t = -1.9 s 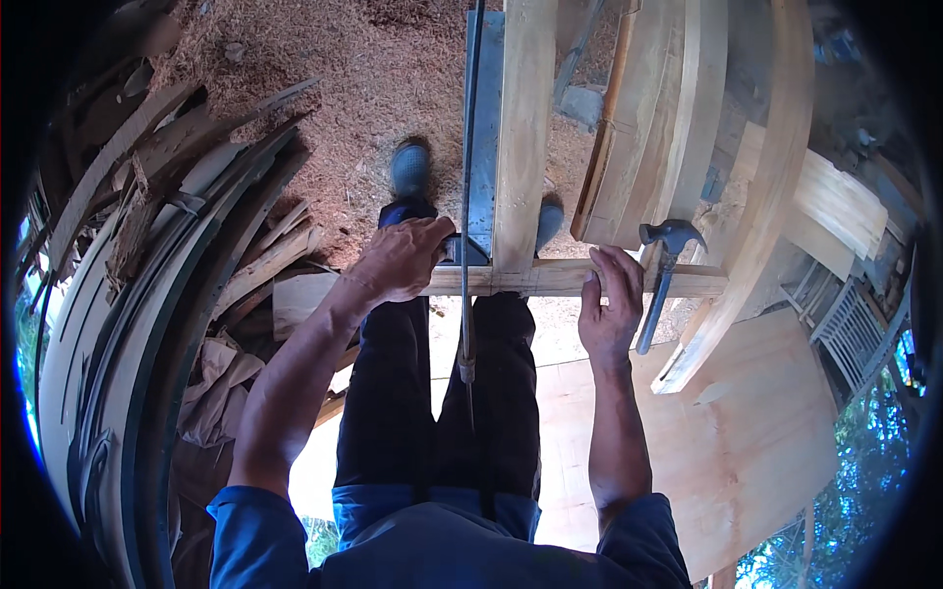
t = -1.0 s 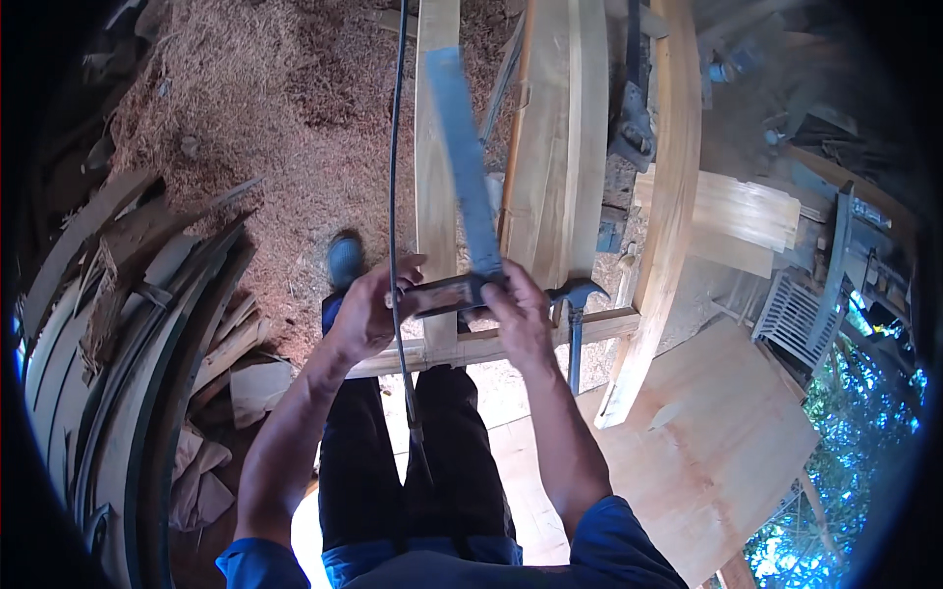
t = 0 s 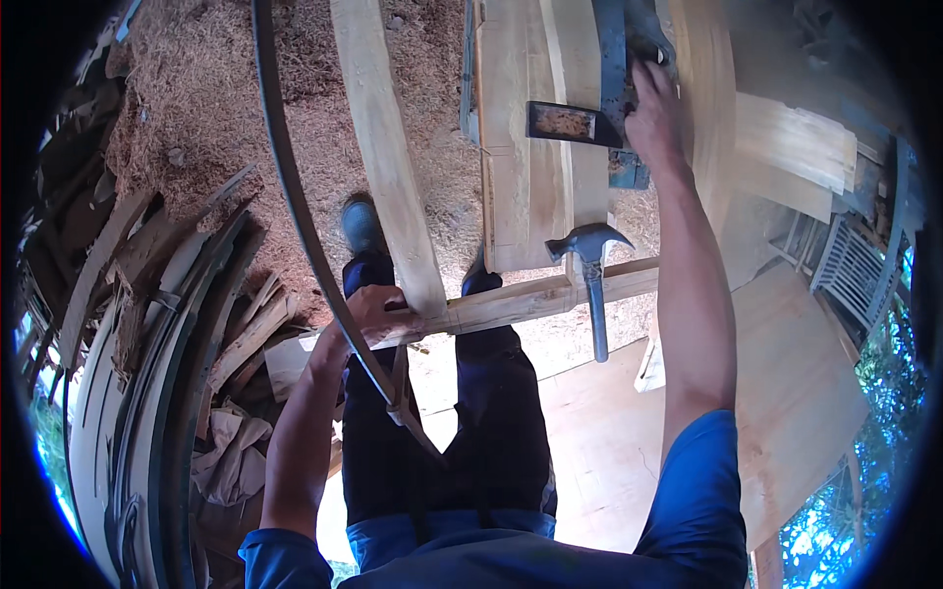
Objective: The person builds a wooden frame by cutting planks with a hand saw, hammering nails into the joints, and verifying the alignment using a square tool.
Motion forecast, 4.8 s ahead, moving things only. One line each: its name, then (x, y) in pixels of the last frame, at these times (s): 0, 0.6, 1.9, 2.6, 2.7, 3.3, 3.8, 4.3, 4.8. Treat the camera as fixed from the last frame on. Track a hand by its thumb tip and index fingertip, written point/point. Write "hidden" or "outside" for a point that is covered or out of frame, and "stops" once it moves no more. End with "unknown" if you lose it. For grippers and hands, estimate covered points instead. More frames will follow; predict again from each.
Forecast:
hand saw: (648, 37) (627, 70) (410, 459) (379, 440) (383, 429) (375, 393) (389, 404) (394, 371) (392, 364)
left hand: (415, 328)/(416, 309) (410, 306)/(413, 290) (419, 333)/(397, 311) (424, 340)/(403, 318) (420, 339)/(400, 315) (408, 342)/(389, 320) stops
right hand: (634, 94)/(634, 56) (634, 67)/(635, 49) (471, 506)/(474, 451) (435, 489)/(443, 423) (430, 479)/(438, 413) (415, 464)/(428, 395) (423, 466)/(436, 397) (424, 422)/(438, 367) (422, 412)/(430, 362)

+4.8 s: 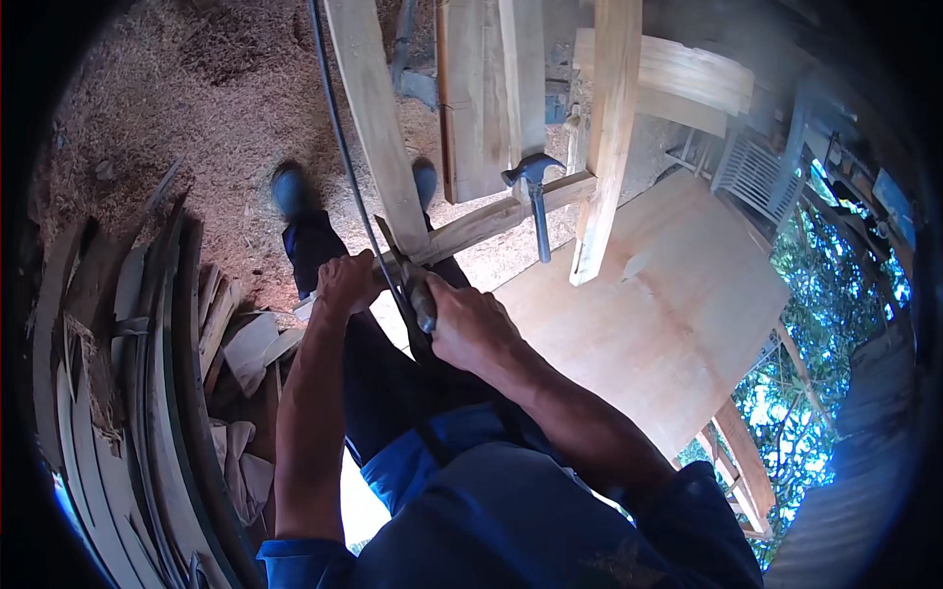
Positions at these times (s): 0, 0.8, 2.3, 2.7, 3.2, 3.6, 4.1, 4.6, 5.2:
claw hammer: (536, 196) (536, 196) (533, 222) (466, 256) (456, 254) (496, 316) (465, 339) (494, 317) (486, 277)
hand saw: (414, 289) (413, 292) (557, 85) stops
left hand: (389, 280)/(366, 269) (376, 277)/(367, 265) (398, 238)/(393, 231) (400, 239)/(391, 235) (402, 239)/(394, 237) (413, 232)/(405, 235) (409, 234)/(402, 231) (405, 257)/(394, 246) (392, 252)/(382, 241)
right hand: (443, 325)/(437, 282) (441, 330)/(441, 298) (523, 241)/(528, 226) (474, 273)/(464, 266) (463, 272)/(457, 268) (509, 324)/(487, 326) (473, 318)/(463, 321) (497, 331)/(495, 340) (488, 297)/(499, 297)

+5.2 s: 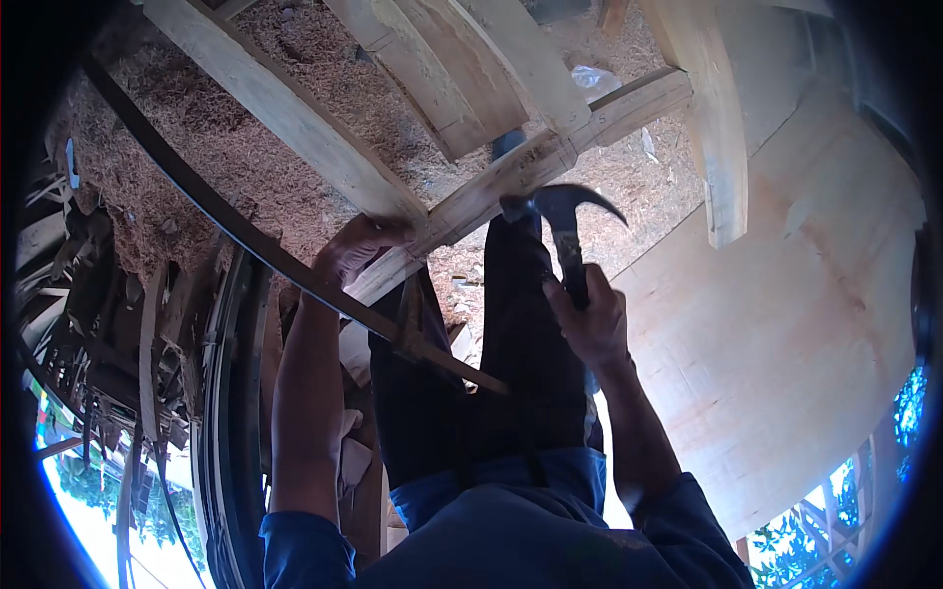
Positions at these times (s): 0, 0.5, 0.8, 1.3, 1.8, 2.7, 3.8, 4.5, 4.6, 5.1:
metal try square: (376, 49) (376, 49) (376, 49) (376, 49) (390, 56) (305, 188) (314, 157) (335, 151) stops
claw hammer: (569, 253) (592, 113) (563, 82) (574, 101) stops
left hand: (418, 238)/(417, 225) (438, 239)/(443, 218) (440, 239)/(448, 219) (429, 223)/(457, 219) (462, 193)/(478, 209) (248, 220)/(246, 227) (395, 255)/(372, 235) (400, 248)/(377, 230) stops
right hand: (553, 284)/(573, 283) (582, 145)/(594, 115) (484, 105)/(480, 69) (405, 52)/(397, 32) (400, 54)/(401, 47) (322, 94)/(333, 97) (564, 174)/(534, 168) (526, 229)/(513, 213) (519, 239)/(507, 221) (510, 248)/(500, 226)

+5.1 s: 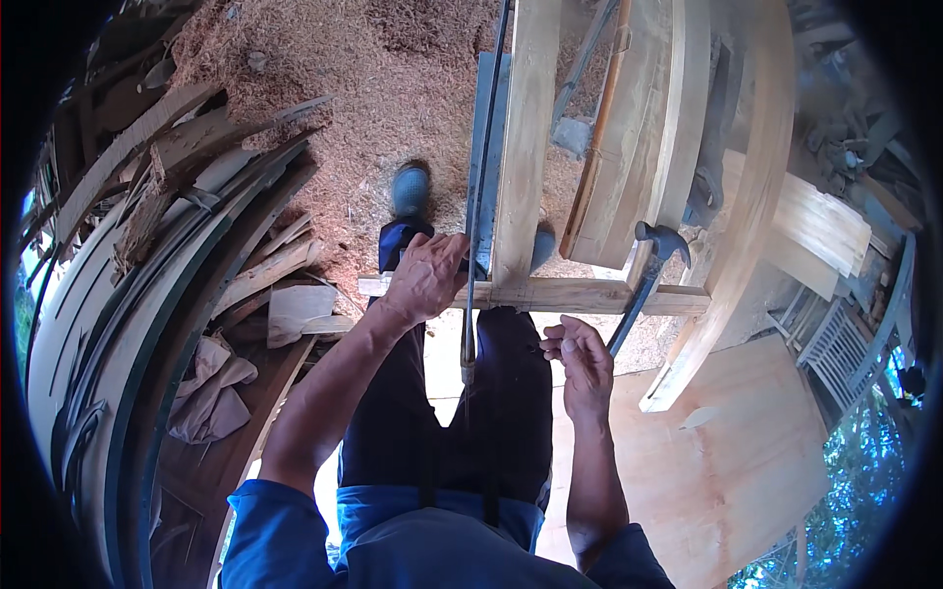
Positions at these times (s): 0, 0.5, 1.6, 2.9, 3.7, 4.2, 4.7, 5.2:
metal try square: (486, 169) (491, 171) (477, 162) (470, 157) (480, 157) (477, 172) stops
claw hammer: (648, 274) (648, 274) (646, 275) (573, 312) (579, 333) (572, 336) (568, 335) (573, 313)
left hand: (468, 279)/(467, 253) (470, 279)/(469, 254) (461, 299)/(469, 263) (450, 298)/(468, 273) (448, 293)/(462, 263) (450, 303)/(464, 270) (451, 309)/(467, 272) (447, 311)/(468, 273)
right hand: (568, 339)/(563, 318) (553, 343)/(550, 322) (621, 306)/(650, 290) (563, 332)/(560, 317) (551, 359)/(556, 350) (549, 364)/(554, 361) (548, 362)/(549, 358) (556, 334)/(554, 327)

